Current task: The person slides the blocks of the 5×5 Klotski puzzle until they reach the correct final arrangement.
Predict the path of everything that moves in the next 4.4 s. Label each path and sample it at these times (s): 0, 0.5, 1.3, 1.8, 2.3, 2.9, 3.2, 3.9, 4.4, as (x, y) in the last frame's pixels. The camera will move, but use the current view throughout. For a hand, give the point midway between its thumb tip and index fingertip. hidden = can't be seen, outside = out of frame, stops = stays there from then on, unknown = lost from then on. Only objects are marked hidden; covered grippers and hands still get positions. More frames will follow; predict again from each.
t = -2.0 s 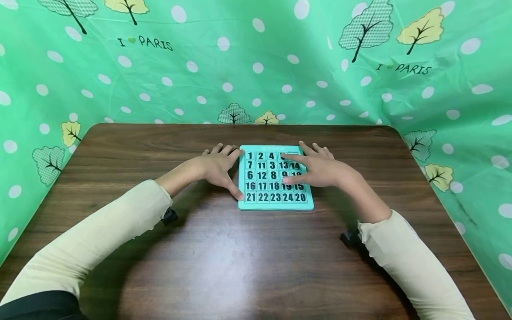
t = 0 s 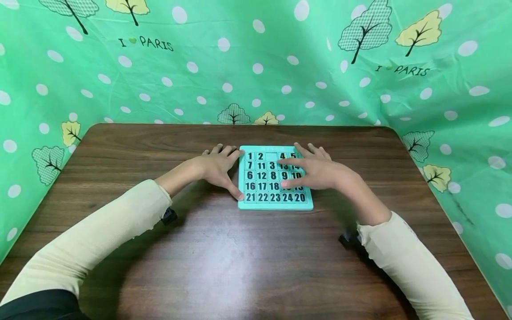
turquoise tile number 3: (273, 166) (272, 159) stops
turquoise tile number 11: (261, 166) (261, 166) (261, 166) (264, 166) hidden hidden hidden hidden (273, 165)
turquoise tile number 7: (250, 165) (250, 165) (250, 165) (250, 165) (250, 165) (260, 165) (260, 166) (257, 165) (250, 165)
right hand: (287, 174) (282, 171) (285, 170) (273, 179) (272, 179) (271, 179) (273, 178) (270, 178) (275, 177)

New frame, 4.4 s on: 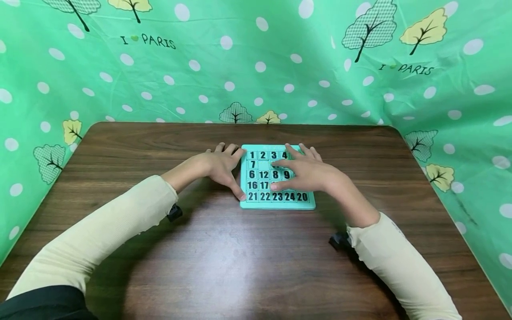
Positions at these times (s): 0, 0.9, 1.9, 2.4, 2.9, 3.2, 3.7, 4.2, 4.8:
turquoise tile number 11: (275, 164) (264, 165) (264, 165) (264, 165) (264, 165) (264, 164) (265, 174) stops
turquoise tile number 8: (275, 174) (275, 175) (275, 169) (274, 164) (274, 164) (274, 164) (274, 164) (274, 164) (263, 165)
turquoise tile number 12: (264, 174) (264, 174) (264, 174) (264, 174) (276, 174) stops
right hand: (278, 176) (284, 187) (282, 182) (274, 185) (285, 186) (276, 178) (274, 188) (283, 177) (284, 176)

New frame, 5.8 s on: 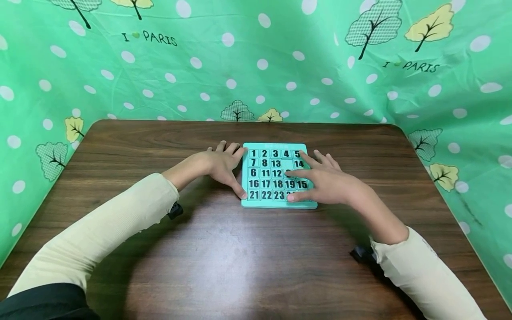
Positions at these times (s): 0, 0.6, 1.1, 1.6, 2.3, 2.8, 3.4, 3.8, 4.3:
turquoise tile number 12: (277, 173) (277, 173) (288, 174) (295, 176) stops
turquoise tile number 9: (289, 173) (288, 168) (287, 164) (287, 163) (287, 163) (282, 163) (276, 163) stops
turquoise tile number 14: (298, 164) (298, 164) (298, 164) hidden hidden hidden (290, 165) stops
right hand: (294, 187) (289, 179) (293, 187) (283, 176) (296, 176) unknown

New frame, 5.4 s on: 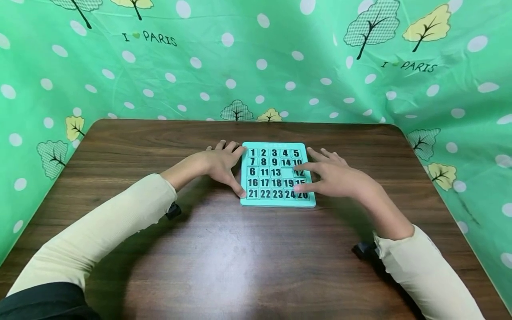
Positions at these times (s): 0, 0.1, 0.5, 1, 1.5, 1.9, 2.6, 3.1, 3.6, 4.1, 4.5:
turquoise tile number 7: (252, 162) (252, 162) (252, 162) (252, 162) (252, 162) (252, 162) (252, 162) (252, 162) (253, 162) (264, 162) (264, 162)
turquoise tile number 8: (263, 162) (263, 162) (263, 162) (263, 162) (263, 162) (263, 162) (266, 163) (275, 162) stops
turquoise tile number 9: (274, 162) (274, 162) (274, 162) (274, 162) (276, 162) (285, 163) hidden hidden hidden hidden (286, 162)
turquoise tile number 14: (286, 163) (286, 163) (286, 167) (288, 173) (288, 173) (288, 173) (288, 173) (288, 173) (288, 173) (288, 173) hidden
right hand: (302, 181) (297, 177) (294, 178) (291, 178) (285, 176) (294, 175) (275, 176) (285, 175) (263, 175) (274, 175) (272, 180)

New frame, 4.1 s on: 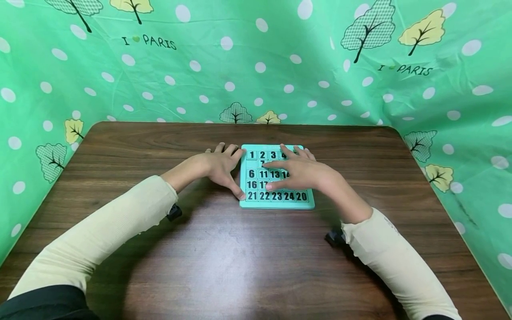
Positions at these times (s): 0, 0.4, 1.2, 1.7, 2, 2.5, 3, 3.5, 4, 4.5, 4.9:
turquoise tile number 11: (264, 174) (264, 174) (264, 174) (264, 174) (263, 174) (254, 174) stops
turquoise tile number 13: (275, 174) (275, 174) (275, 174) (275, 174) (275, 174) (275, 174) (275, 174) (267, 174) (263, 174) stops
turquoise tile number 14: (286, 175) hidden hidden hidden hidden hidden hidden hidden (284, 174) (279, 174) (275, 175)
right hand: (273, 177) (271, 182) (262, 180) (269, 183) (275, 187) (266, 188) (279, 184) (279, 188) (286, 186) stops

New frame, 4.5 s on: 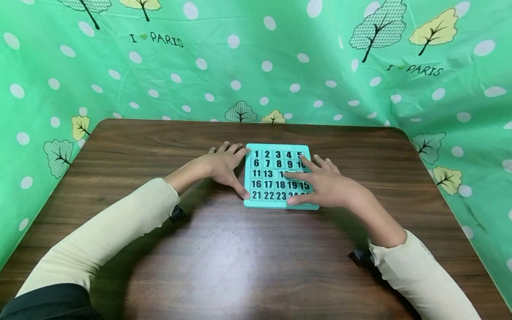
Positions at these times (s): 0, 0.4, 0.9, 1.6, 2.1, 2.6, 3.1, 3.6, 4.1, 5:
turquoise tile number 12: hidden hidden (303, 175) (291, 175) stops
turquoise tile number 19: (292, 185) (292, 185) (292, 185) (292, 185) (292, 185) (292, 185) (303, 185) hidden hidden hidden
turquoise tile number 18: (280, 185) (280, 185) (280, 185) (280, 185) (280, 185) (280, 185) (280, 185) (281, 184) (292, 185) hidden
right hand: (293, 189) (292, 188) (311, 190) (304, 192) (310, 194) (305, 191) (311, 198) (298, 200) (300, 201) (290, 197)

